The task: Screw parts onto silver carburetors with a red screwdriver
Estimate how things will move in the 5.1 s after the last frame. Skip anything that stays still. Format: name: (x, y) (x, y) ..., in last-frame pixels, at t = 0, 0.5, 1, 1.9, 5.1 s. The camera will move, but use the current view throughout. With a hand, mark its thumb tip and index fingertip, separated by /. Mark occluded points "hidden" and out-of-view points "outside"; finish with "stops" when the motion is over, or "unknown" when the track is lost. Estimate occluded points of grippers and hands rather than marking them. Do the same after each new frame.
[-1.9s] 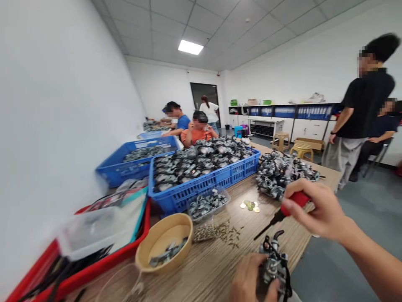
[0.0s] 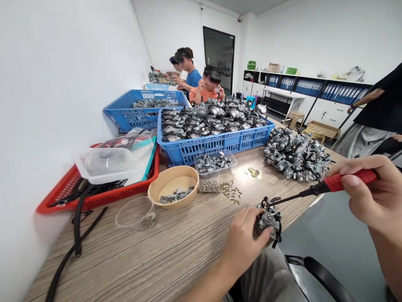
red-handled screwdriver: (327, 185) (329, 200) (321, 200) hidden (284, 218)
left hand: (266, 226)/(265, 214) (265, 226)/(266, 213) (264, 225)/(266, 213) (266, 225)/(267, 212) (275, 229)/(267, 209)
right hand: (336, 176)/(343, 176) (337, 189)/(345, 190) (326, 192)/(332, 193) unknown

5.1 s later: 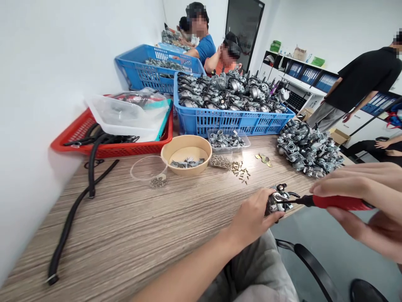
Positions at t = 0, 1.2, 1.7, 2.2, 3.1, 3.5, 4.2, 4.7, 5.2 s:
red-handled screwdriver: (317, 200) (314, 196) (313, 196) (315, 195) (316, 197) (316, 197) (315, 197) (316, 196) (316, 192)
right hand: (325, 200)/(316, 196) (319, 193)/(323, 193) (327, 195)/(316, 191) (329, 191)/(315, 191) unknown

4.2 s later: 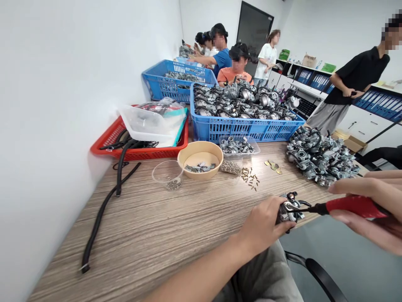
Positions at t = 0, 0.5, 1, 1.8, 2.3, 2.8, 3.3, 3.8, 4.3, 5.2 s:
right hand: (343, 206)/(331, 198) (340, 200)/(331, 201) (346, 201)/(335, 197) (344, 205)/(337, 204) (342, 205)/(335, 204) (340, 204)/(325, 196) (341, 203)/(329, 198) (338, 204)/(328, 200) (340, 208)/(329, 199) (346, 206)/(336, 198)

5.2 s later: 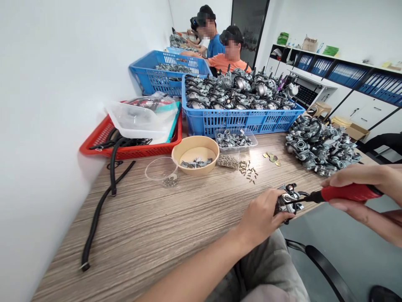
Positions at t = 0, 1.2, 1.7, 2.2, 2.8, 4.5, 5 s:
red-handled screwdriver: (325, 195) (326, 195) (351, 173) (341, 170) (338, 170) (330, 177) hidden
silver and black carburetor: (289, 201) (289, 203) (287, 205) (287, 203) (289, 203) (289, 208) (291, 209)
left hand: (296, 217)/(287, 196) (294, 215)/(287, 195) (287, 212)/(287, 194) (286, 212)/(287, 193) (286, 212)/(287, 194) (295, 224)/(285, 195) (294, 225)/(288, 195)
right hand: (345, 198)/(336, 190) (334, 202)/(325, 192) (359, 174)/(385, 149) (348, 173)/(366, 154) (344, 172)/(360, 153) (331, 169)/(316, 161) unknown

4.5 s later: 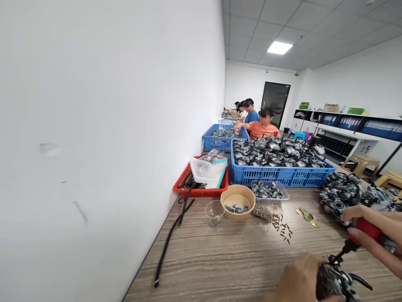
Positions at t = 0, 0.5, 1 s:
left hand: outside/(327, 263) outside/(329, 262) (333, 298)/(329, 269)

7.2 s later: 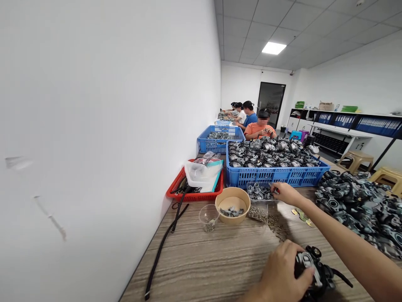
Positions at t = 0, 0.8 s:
small grey metal part: (271, 186) (328, 252)
left hand: (318, 270)/(307, 255) (309, 272)/(307, 259)
right hand: (269, 193)/(270, 189) (330, 245)/(331, 249)

